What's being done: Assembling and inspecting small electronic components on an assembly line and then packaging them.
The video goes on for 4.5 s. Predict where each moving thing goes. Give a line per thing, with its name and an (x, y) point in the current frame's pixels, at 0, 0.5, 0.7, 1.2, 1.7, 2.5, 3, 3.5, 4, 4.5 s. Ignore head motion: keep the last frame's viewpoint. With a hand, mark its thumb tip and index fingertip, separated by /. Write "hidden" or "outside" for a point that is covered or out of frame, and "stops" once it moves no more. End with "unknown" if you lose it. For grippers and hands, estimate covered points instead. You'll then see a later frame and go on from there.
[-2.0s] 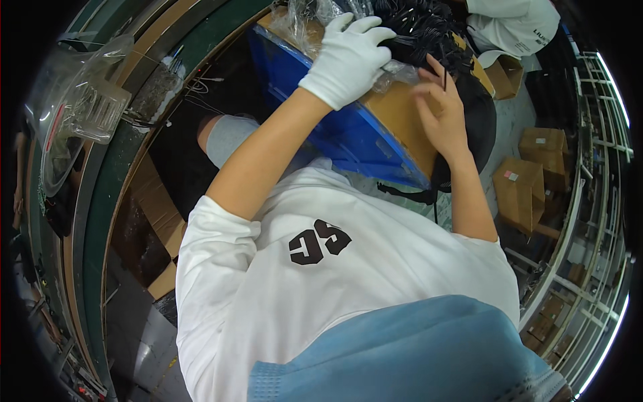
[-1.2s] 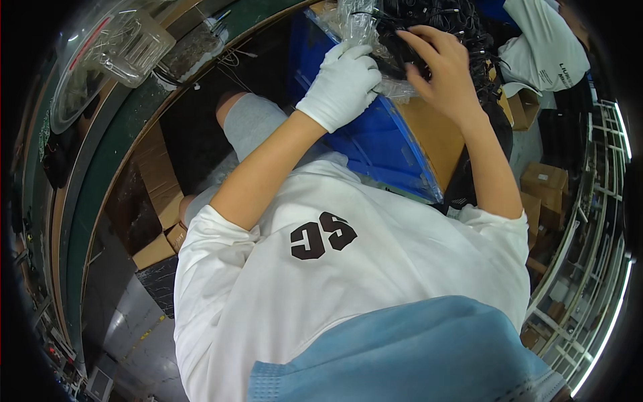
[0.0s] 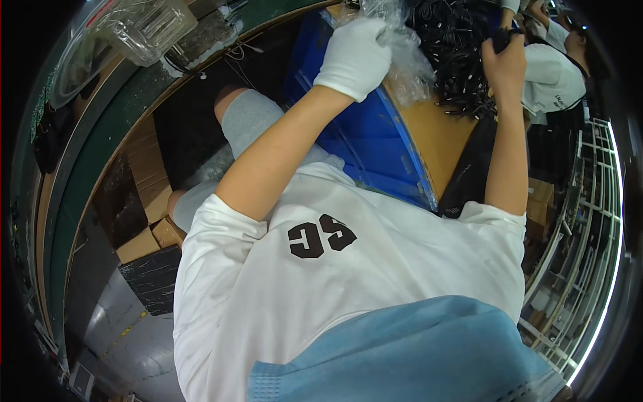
clear plastic bag: (400, 48) (387, 33) (399, 31) (384, 26) (388, 42) (317, 154) (204, 181) (117, 197) stops
pile of black cables: (454, 52) (454, 52) (454, 52) (473, 47) (465, 38) (461, 41) (371, 66) (371, 66) hidden hidden
left hand: (379, 49)/(377, 48) (319, 9)/outside outside outside (371, 35)/(351, 20) (302, 160)/(309, 145) (174, 203)/(175, 192) (118, 222)/(118, 218) (155, 213)/(162, 215) (153, 200)/(163, 200)
right hand: (492, 37)/(503, 36) (467, 34)/(474, 20) (467, 40)/(471, 20) (386, 32)/(381, 13) (389, 24)/(384, 4) (404, 24)/outside (301, 156)/(273, 137) (265, 159)/(259, 158) (268, 155)/(262, 154) (260, 149)/(253, 148)

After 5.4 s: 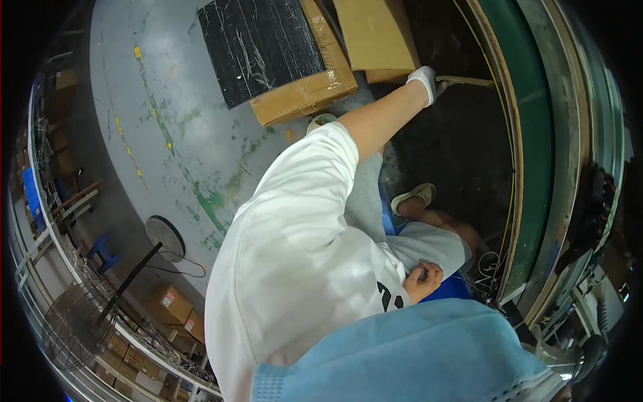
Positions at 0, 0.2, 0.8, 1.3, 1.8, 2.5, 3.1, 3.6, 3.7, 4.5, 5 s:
open cardboard box: (422, 40) (418, 46) (436, 115) (406, 146) (355, 134) (134, 228) stops
left hand: (429, 69)/(428, 66) (421, 83)/(423, 82) (426, 159)/(428, 161) (382, 205)/(379, 191) (314, 222)/(319, 209) (158, 288)/(154, 277) (151, 258)/(154, 243) (161, 280)/(163, 266) (156, 273)/(158, 260) (452, 264)/(452, 242) (594, 280)/(602, 254)
right hand: (419, 269)/(421, 264) (418, 268)/(421, 263) (463, 220)/(467, 210) (485, 219)/(471, 204) (475, 213)/(467, 202) (310, 212)/(283, 193) (372, 202)/(358, 189) (365, 205)/(349, 193) (370, 207)/(355, 196) (389, 289)/(390, 277) (440, 337)/(445, 328)

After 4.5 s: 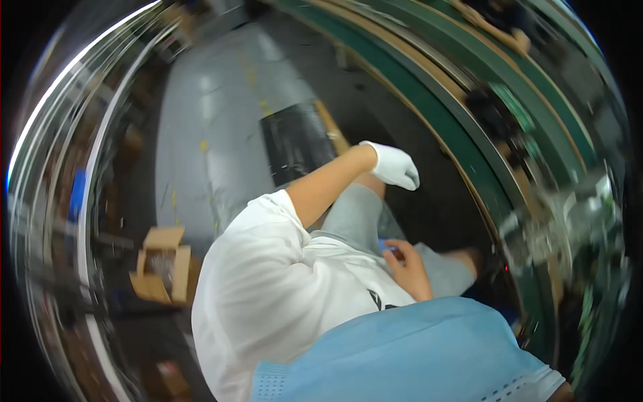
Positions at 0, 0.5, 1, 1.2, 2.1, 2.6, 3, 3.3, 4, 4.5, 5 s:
circuit board with black adapter case: hidden (509, 99) (520, 108) (523, 111) (528, 106) (485, 147) (435, 188) (449, 236) (454, 240) (461, 250) (452, 224)
thin solder wire: hidden hidden hidden hidden hidden hidden hidden hidden (470, 221) (477, 238) (495, 287)
left hand: (408, 180)/(410, 180) (501, 105)/(502, 101) (523, 123)/(522, 103) (523, 125)/(526, 107) (530, 110)/(534, 100) (528, 70)/(532, 81) (446, 178)/(452, 187) (455, 230)/(465, 232) (455, 240)/(463, 242) (455, 256)/(468, 253) (447, 224)/(462, 228)
right hand: (387, 254)/(386, 246) (449, 271)/(449, 261) (462, 326)/(466, 317) (486, 357)/(489, 351) (493, 309)/(495, 304) (487, 266)/(487, 272) (490, 276)/(485, 275) (485, 277)/(476, 274) (454, 263)/(448, 260) (456, 267)/(449, 266) (497, 296)/(467, 302)

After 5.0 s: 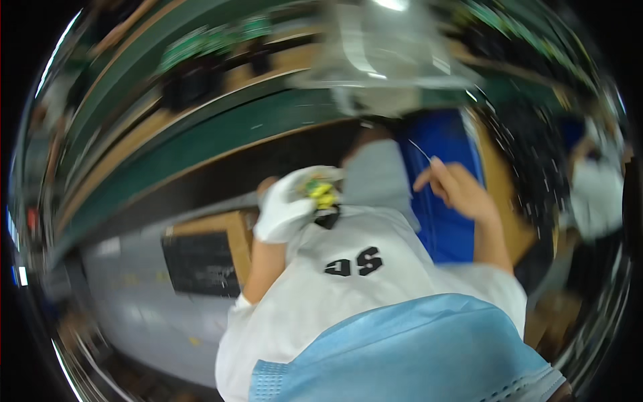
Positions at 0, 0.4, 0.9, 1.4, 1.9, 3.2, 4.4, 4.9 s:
circuit board with black adapter case: (321, 198) (337, 192) (312, 187) (321, 181) (350, 187) (389, 162) stops
thin solder wire: (421, 152) (544, 189) (523, 170) (530, 153) hidden (465, 146) (457, 154) (454, 152)
coiled black cable: hidden hidden (521, 115) (576, 106) (564, 140) (410, 197) (397, 205) hidden
left hand: (318, 207)/(331, 174) (338, 196)/(339, 169) (310, 185)/(308, 167) (318, 179)/(317, 162) (350, 187)/(352, 169) (391, 174)/(374, 148) (385, 165)/(374, 138) (399, 155)/(395, 140)
right hand: (434, 159)/(421, 189) (570, 117)/(546, 131) (523, 96)/(531, 101) (590, 96)/(586, 97) (558, 143)/(562, 127) (421, 163)/(415, 162) (404, 166)/(397, 171) (416, 150)/(403, 158)

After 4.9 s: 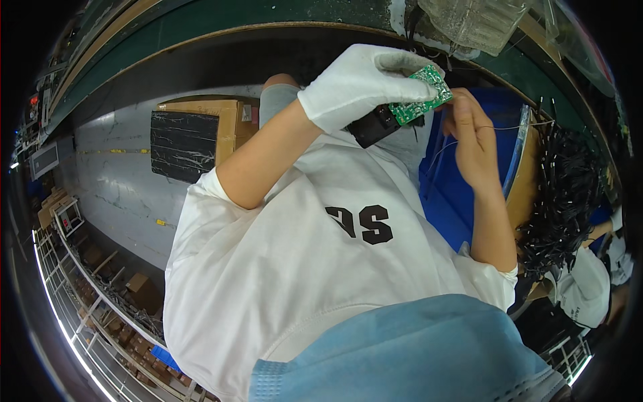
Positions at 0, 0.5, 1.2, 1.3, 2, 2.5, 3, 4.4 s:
circuit board with black adapter case: (412, 100) (410, 95) (436, 81) (439, 84) (449, 88) (442, 85) (443, 83) hidden
thin solder wire: (497, 128) (518, 169) (520, 102) (511, 98) (500, 85) (495, 84) (491, 77) hidden
left hand: (430, 94)/(432, 75) (439, 85)/(435, 69) (442, 81)/(432, 57) (444, 83)/(433, 58) (454, 88)/(455, 64) (451, 88)/(452, 66) (448, 86)/(445, 64) unknown
right hand: (453, 100)/(433, 102) (525, 151)/(506, 133) (535, 120)/(537, 116) (525, 118)/(529, 113) (506, 100)/(509, 95) (502, 95)/(505, 86) (497, 88)/(498, 77) (428, 127)/(428, 136)

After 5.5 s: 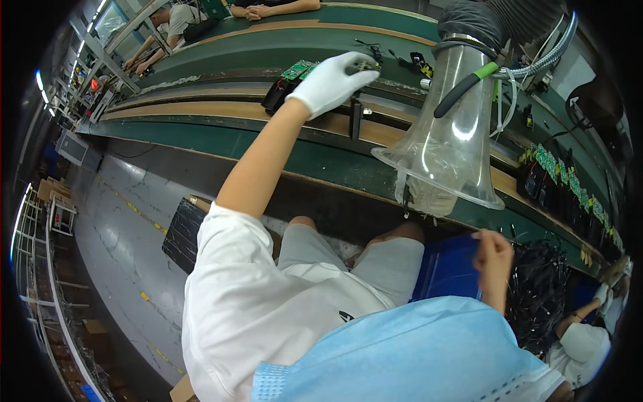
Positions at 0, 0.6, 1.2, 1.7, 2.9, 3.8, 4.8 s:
circuit board with black adapter case: (359, 85) (342, 228) (370, 240) (378, 247) (391, 281) (402, 249) (406, 249)
thin solder wire: hidden (528, 241) (519, 287) (530, 289) (439, 249) (455, 257) hidden
coiled black cable: hidden hidden (544, 254) (580, 272) (400, 293) (416, 261) (418, 258)
left hand: (372, 75)/(368, 73) (346, 222)/(352, 218) (372, 248)/(376, 228) (380, 254)/(383, 237) (382, 282)/(404, 263) (398, 251)/(401, 233) (399, 261)/(402, 238)
right hand: (483, 236)/(475, 239) (523, 254)/(528, 260) (559, 249)/(554, 249) (593, 275)/(593, 267) (412, 252)/(405, 250) (421, 254)/(418, 253) (427, 258)/(425, 257)

